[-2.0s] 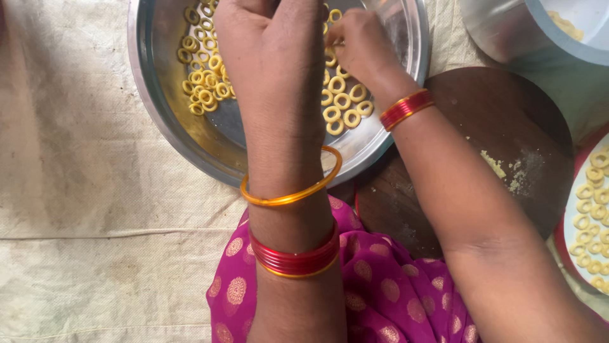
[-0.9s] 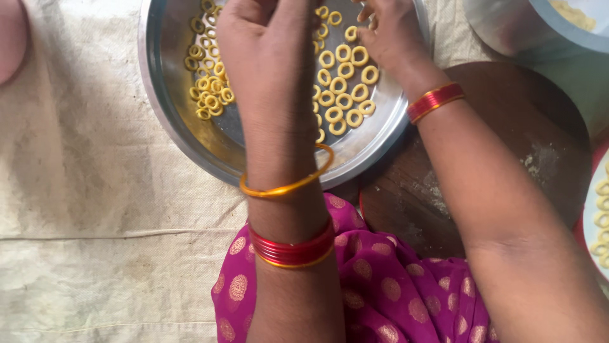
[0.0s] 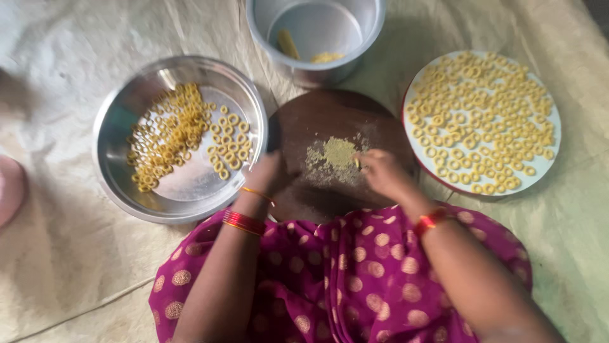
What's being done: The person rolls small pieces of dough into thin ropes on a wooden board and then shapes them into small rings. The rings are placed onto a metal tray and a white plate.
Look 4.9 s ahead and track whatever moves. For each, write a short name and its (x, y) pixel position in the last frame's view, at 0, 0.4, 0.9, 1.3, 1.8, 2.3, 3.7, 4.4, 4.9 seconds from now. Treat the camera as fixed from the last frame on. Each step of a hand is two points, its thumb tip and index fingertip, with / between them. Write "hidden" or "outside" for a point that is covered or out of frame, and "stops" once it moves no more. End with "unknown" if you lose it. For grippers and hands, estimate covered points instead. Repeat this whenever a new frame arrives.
thick yellow dough log: (287, 44) (287, 44) (287, 44) (287, 44) (287, 44) (287, 44) (287, 44) outside outside
small dough scrap: (357, 162) (357, 158) (363, 145) (476, 183) (604, 244) (504, 185) hidden hidden hidden
left hand: (301, 174)/(280, 165) (322, 191)/(310, 187) (358, 213)/(343, 220) (359, 185)/(342, 201) (354, 175)/(344, 182) (360, 190)/(350, 204) (235, 103)/(221, 114) (243, 110)/(226, 117) (244, 99)/(230, 110)
right hand: (365, 170)/(357, 158) (358, 173)/(353, 163) (362, 153)/(359, 145) (504, 204)/(486, 186) (607, 245)/outside (518, 198)/(513, 179) (303, 38)/(312, 21) (280, 25)/(276, 15) outside

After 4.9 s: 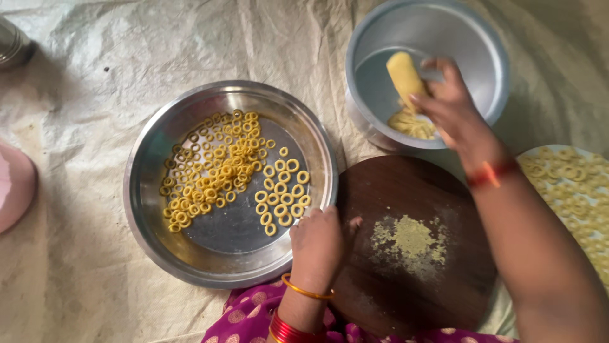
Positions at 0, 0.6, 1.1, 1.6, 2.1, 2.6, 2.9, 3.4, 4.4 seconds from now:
thick yellow dough log: (406, 79) outside outside outside outside outside (506, 303) (522, 333) (537, 142)
yellow dough piece: hidden hidden (544, 261) (514, 293) (494, 284) (489, 271) (474, 278) hidden hidden
left hand: (361, 220)/(334, 222) (508, 317)/(500, 293) (452, 278)/(436, 247) (427, 234)/(431, 244) (452, 265)/(449, 271) (453, 272)/(455, 248) (404, 232)/(384, 215) (439, 257)/(419, 235) (344, 239)/(324, 241)
right hand: (414, 96)/(422, 68) (502, 314)/(497, 291) (571, 285)/(553, 249) (508, 257)/(508, 286) (498, 273)/(482, 260) (494, 270)/(485, 258) (464, 261)/(461, 258) (443, 256)/(420, 254) (496, 286)/(509, 298)

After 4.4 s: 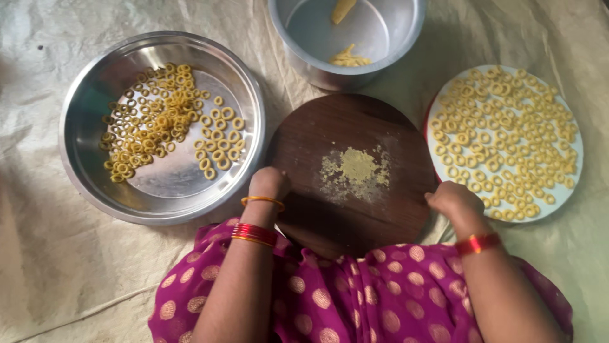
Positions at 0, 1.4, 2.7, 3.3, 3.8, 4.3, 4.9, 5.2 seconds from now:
yellow dough piece: hidden hidden (444, 205) (402, 169) (370, 161) (337, 152) (332, 175) (362, 109)
round dark wooden board: (350, 175) (350, 171) (347, 165) (341, 166) stops
left hand: (289, 176)/(274, 184) (289, 193)/(260, 179) (284, 178)/(257, 172) (281, 169)/(265, 175) (291, 168)/(288, 143) (281, 172)/(285, 153) stops
right hand: (431, 196)/(442, 205) (424, 201)/(434, 204) (434, 194)/(434, 198) (415, 157)/(401, 158) (342, 184)/(352, 162) (324, 163)/(356, 136) (322, 197)/(317, 164) (330, 107)/(363, 84)

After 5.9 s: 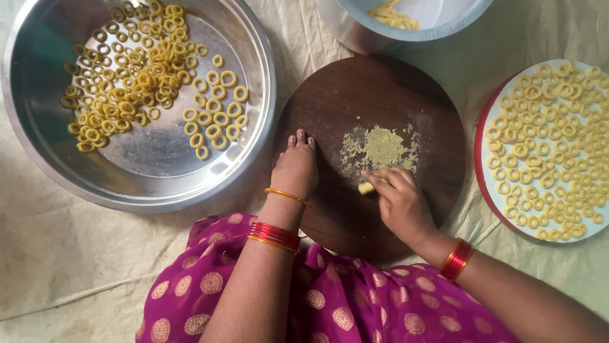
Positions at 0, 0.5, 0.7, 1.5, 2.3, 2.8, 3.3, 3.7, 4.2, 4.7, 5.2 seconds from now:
yellow dough piece: (375, 185) (381, 184) (384, 184) (375, 197) (370, 163) (393, 196) (398, 197) (375, 143) (388, 162) (420, 194) (401, 188)
left hand: (304, 158)/(309, 140) (302, 162)/(309, 134) (301, 159)/(288, 108) (318, 158)/(303, 119) (305, 158)/(309, 132) (308, 156)/(308, 125) (316, 182)/(311, 119) (321, 191)/(314, 117) stops
right hand: (383, 192)/(368, 174) (319, 117)/(335, 76) (339, 201)/(351, 157) (366, 228)/(373, 183) (366, 158)/(370, 119) (404, 211)/(398, 173) (405, 213)/(401, 174) (358, 107)/(359, 71) (383, 132)/(377, 99) (428, 212)/(422, 178) (393, 193)/(385, 174)

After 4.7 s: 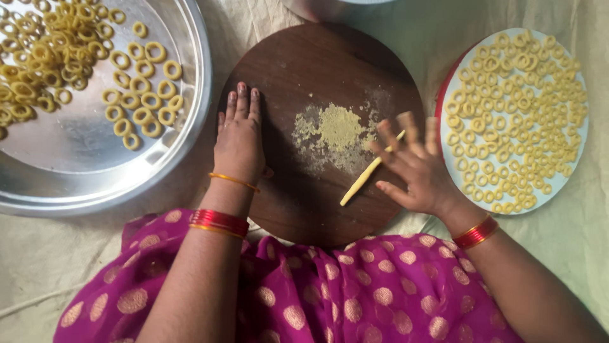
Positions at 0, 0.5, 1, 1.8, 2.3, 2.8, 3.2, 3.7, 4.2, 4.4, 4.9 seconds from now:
yellow dough piece: (370, 170) (351, 164) (338, 121) (336, 170) (325, 157) (318, 129) (325, 170) (321, 160) (328, 129) (328, 174) (328, 119)
left hand: (266, 171)/(252, 89) (265, 170)/(251, 91) (263, 155)/(253, 95) (245, 90)/(213, 72) (240, 69)/(223, 63) (238, 64)/(214, 50) (260, 74)/(247, 72) (259, 83)/(252, 94) (269, 95)/(249, 96) stops
right hand: (379, 187)/(371, 153) (342, 171)/(334, 150) (280, 83)/(292, 30) (287, 207)/(280, 160) (270, 166)/(265, 121) (231, 114)/(244, 62) (302, 192)/(303, 147) (294, 177)/(296, 127) (295, 115)/(284, 64) (324, 198)/(322, 155) (317, 80)/(326, 33)

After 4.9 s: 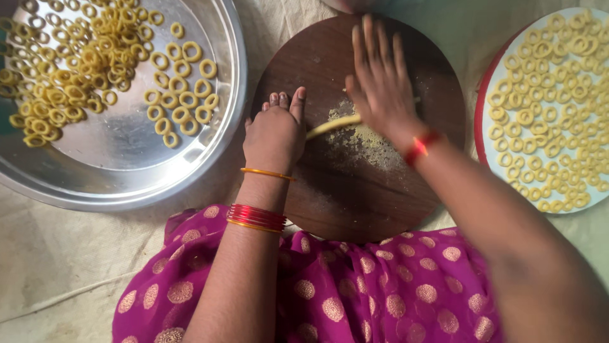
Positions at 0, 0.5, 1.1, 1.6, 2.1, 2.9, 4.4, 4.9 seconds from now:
yellow dough piece: (358, 119) (362, 119) (368, 112) (378, 177) (372, 149) (378, 169) (344, 127) (351, 160)
left hand: (302, 96)/(282, 97) (300, 93)/(285, 95) (304, 96)/(284, 94) (301, 93)/(283, 98) (303, 86)/(285, 99) (297, 81)/(282, 116) (234, 24)/(273, 62) (208, 21)/(253, 80)
right hand: (348, 80)/(358, 33) (360, 81)/(374, 32) (378, 76)/(393, 30) (401, 197)/(400, 151) (342, 144)/(336, 97) (342, 202)/(340, 161) (267, 118)/(261, 77) (270, 188)/(265, 150)

